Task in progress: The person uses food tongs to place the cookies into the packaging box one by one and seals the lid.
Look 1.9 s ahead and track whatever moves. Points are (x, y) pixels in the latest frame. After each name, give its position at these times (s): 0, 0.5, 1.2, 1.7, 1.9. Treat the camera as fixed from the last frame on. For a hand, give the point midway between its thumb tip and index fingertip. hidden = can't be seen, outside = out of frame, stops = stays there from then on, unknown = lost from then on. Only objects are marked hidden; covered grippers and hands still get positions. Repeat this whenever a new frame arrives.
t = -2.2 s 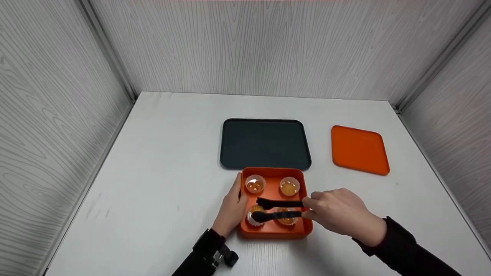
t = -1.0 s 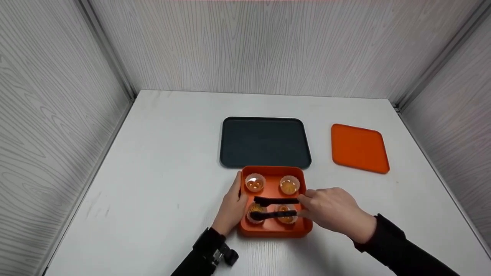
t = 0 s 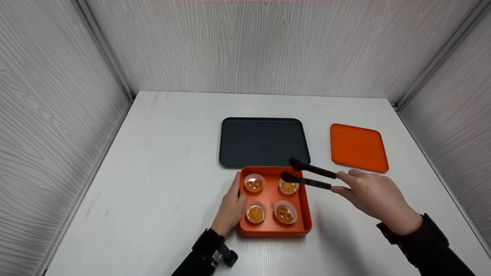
black-tipped metal food tongs: (326, 179) (338, 158) (329, 146) (322, 146) (322, 147)
right hand: (334, 184) (342, 167) (331, 152) (322, 152) (320, 155)

